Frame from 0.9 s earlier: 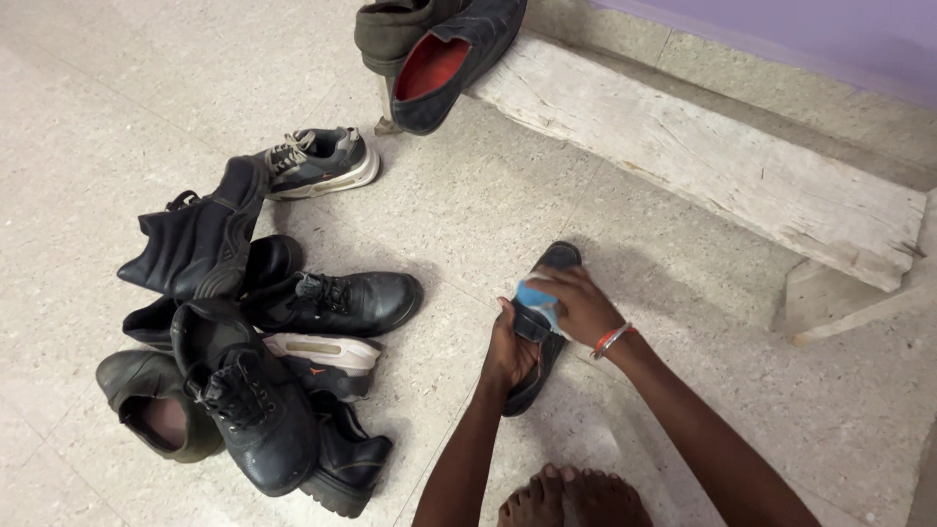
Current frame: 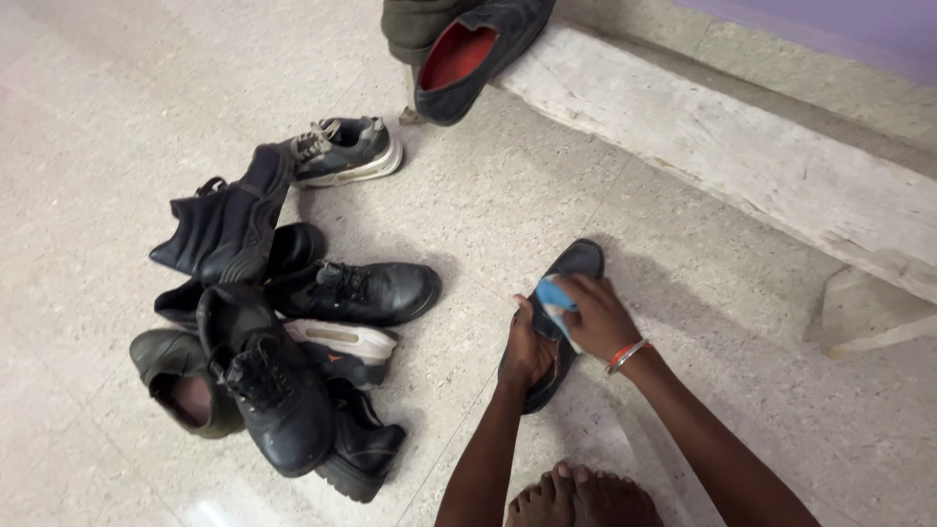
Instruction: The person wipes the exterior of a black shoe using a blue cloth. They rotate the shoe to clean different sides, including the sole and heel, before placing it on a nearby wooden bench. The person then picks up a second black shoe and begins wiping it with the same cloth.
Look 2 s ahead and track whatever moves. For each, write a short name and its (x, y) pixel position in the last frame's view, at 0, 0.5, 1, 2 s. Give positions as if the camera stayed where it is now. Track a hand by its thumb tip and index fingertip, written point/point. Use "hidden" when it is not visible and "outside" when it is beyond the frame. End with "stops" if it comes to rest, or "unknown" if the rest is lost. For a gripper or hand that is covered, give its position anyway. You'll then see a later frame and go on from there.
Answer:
black slip-on shoe: (555, 325) (540, 280) (527, 236) (540, 260)
blue and white cloth: (556, 299) (600, 254) (579, 203) (571, 250)
left hand: (516, 294)/(554, 293) (566, 254)/(557, 285) (568, 226)/(556, 236) (541, 256)/(535, 282)
right hand: (568, 311)/(554, 278) (623, 255)/(585, 233) (583, 194)/(570, 168) (576, 248)/(562, 228)

